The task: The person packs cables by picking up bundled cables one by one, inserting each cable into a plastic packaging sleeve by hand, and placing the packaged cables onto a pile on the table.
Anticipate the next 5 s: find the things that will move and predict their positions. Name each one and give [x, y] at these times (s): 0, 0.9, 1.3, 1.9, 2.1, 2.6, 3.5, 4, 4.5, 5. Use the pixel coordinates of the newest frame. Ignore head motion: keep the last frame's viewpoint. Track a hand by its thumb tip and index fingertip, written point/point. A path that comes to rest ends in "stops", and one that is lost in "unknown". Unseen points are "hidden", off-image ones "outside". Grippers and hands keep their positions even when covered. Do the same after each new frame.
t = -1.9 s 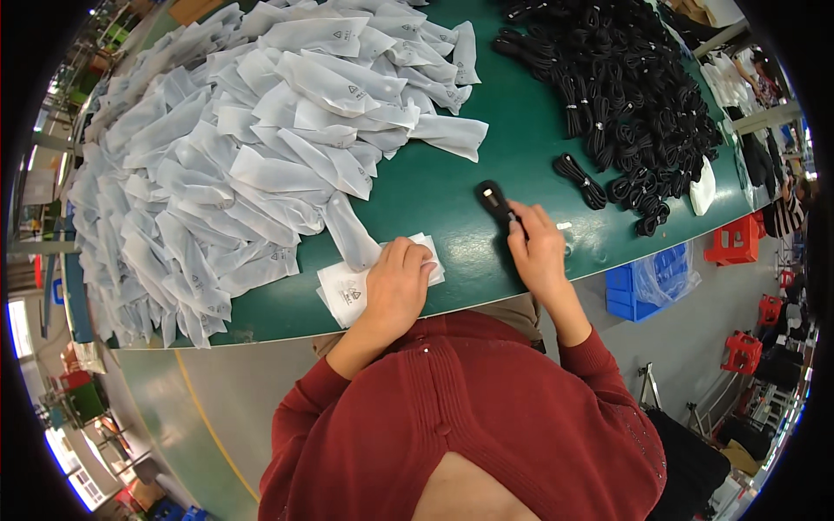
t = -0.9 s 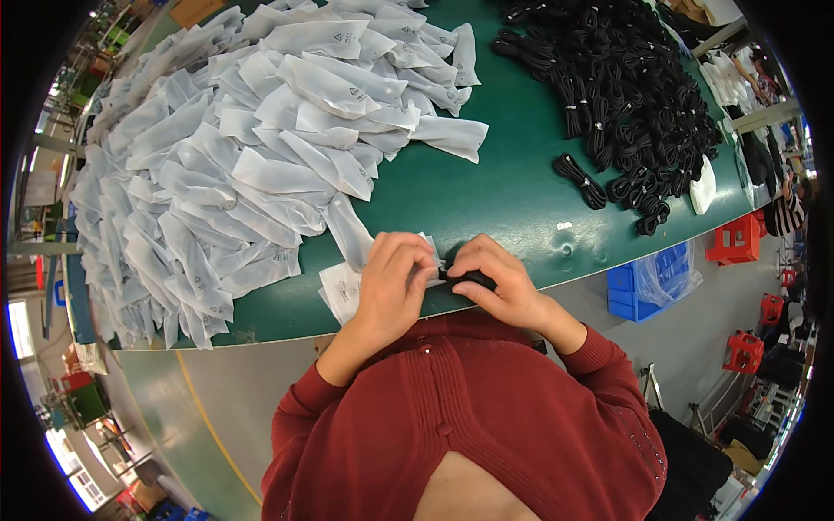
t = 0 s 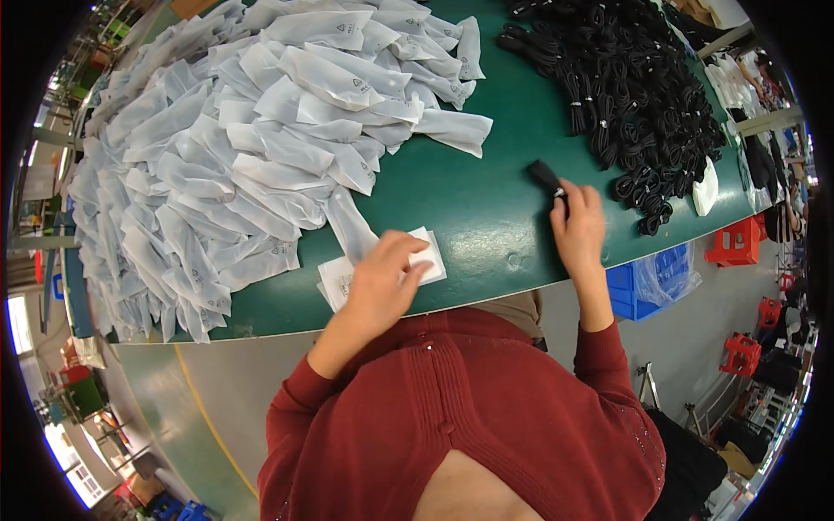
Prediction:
bundled black cable: [555, 190] [470, 252] [471, 271] [459, 254] [450, 256] hidden hidden hidden hidden hidden
bundled black cable: hidden hidden hidden hidden hidden hidden [544, 152] [517, 182] [484, 217] [477, 233]
translucent plastic sleeve: [378, 270] [378, 267] [381, 269] [383, 276] [377, 274] [430, 201] [359, 102] [365, 108] stops
left hand: [425, 267]/[423, 249] [414, 256]/[412, 255] [430, 274]/[428, 268] [425, 251]/[421, 246] [428, 241]/[425, 244] [424, 176]/[430, 181] [378, 150]/[400, 100] [407, 239]/[400, 221] [435, 270]/[430, 253] [433, 260]/[429, 256]
right hand: [560, 200]/[564, 181] [496, 265]/[470, 242] [477, 275]/[462, 256] [454, 258]/[470, 239] [440, 268]/[444, 247] [451, 221]/[449, 205] [543, 169]/[555, 140] [520, 196]/[515, 168] [492, 227]/[498, 201] [482, 246]/[488, 227]

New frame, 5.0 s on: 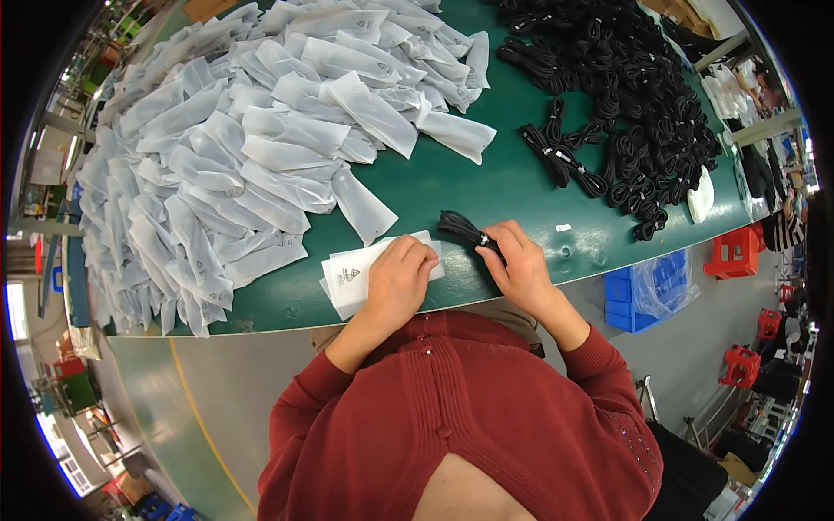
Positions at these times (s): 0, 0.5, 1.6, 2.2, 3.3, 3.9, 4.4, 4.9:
bundled black cable: [476, 236] [469, 276] hidden hidden hidden hidden hidden hidden
bundled black cable: [545, 154] [545, 154] [523, 172] [467, 267] hidden hidden hidden hidden
bundled black cable: [580, 171] [580, 171] [580, 171] [580, 171] [532, 198] [469, 261] [460, 260] hidden
bundled black cable: [588, 134] [588, 134] [588, 134] [588, 134] [588, 134] [588, 134] [588, 134] [555, 127]
translucent plastic sleeve: [379, 268] [379, 268] [309, 152] [309, 152] [309, 152] [309, 152] hidden hidden
translucent plastic sleeve: hidden hidden [378, 267] [377, 270] [323, 119] [323, 119] [323, 119] hidden
translucent plastic sleeve: hidden hidden hidden hidden [380, 267] [380, 267] [399, 272] [329, 125]
left hand: [432, 263]/[429, 258] [429, 267]/[428, 263] [420, 267]/[419, 245] [420, 259]/[415, 256] [422, 266]/[423, 246] [420, 257]/[416, 254] [444, 270]/[439, 262] [297, 133]/[283, 113]
right hand: [481, 249]/[487, 230] [473, 282]/[476, 265] [530, 185]/[538, 175] [489, 278]/[483, 258] [534, 208]/[536, 189] [472, 273]/[458, 245] [462, 269]/[470, 264] [556, 137]/[569, 116]

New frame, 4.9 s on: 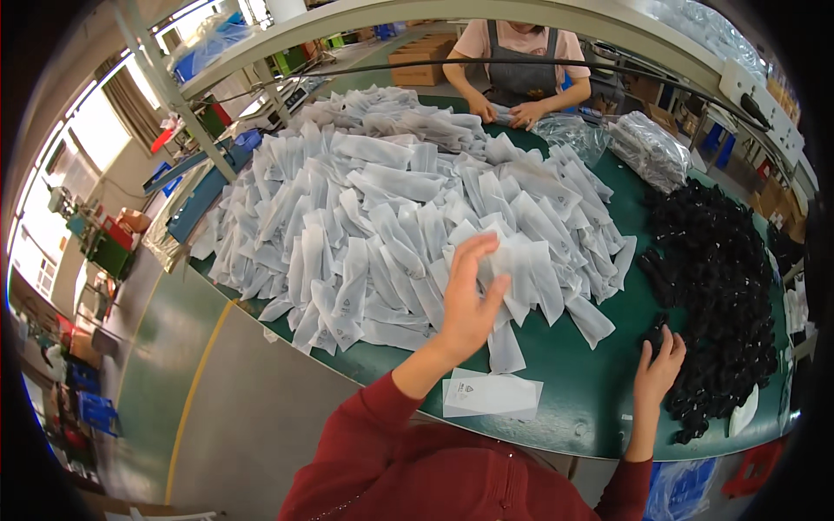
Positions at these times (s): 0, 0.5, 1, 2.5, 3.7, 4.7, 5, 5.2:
bundled black cable: [655, 336] [652, 364] [641, 367] [633, 367] [591, 312] [592, 356] stops
left hand: [501, 270]/[498, 250] [521, 421]/[532, 386] [513, 425]/[526, 396] [498, 378]/[506, 343] [542, 345]/[527, 297] [524, 360]/[514, 315] [518, 360]/[510, 315] [516, 361]/[508, 317]
right hand: [652, 342]/[668, 328] [627, 378]/[636, 370] [624, 384]/[637, 373] [622, 379]/[635, 368] [566, 361]/[578, 319] [583, 389]/[592, 356] stops

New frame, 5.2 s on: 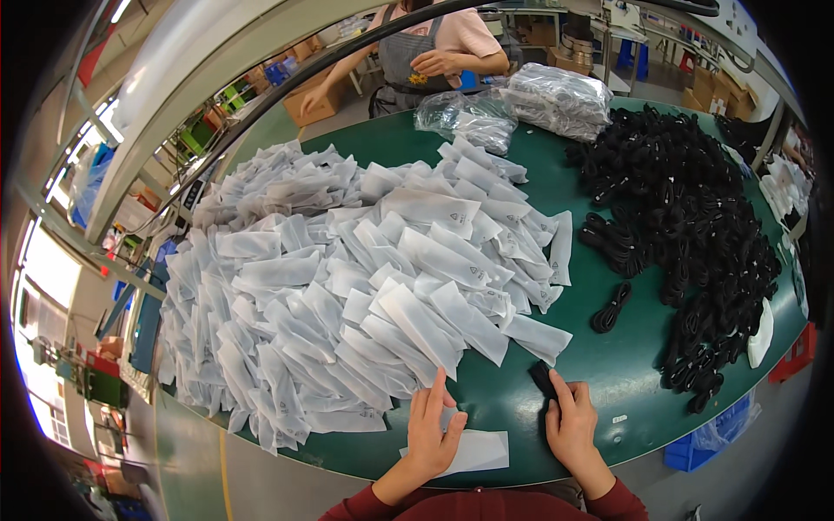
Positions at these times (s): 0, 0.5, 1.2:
left hand: [464, 412]/[439, 370] [470, 416]/[447, 376] [481, 448]/[483, 437]

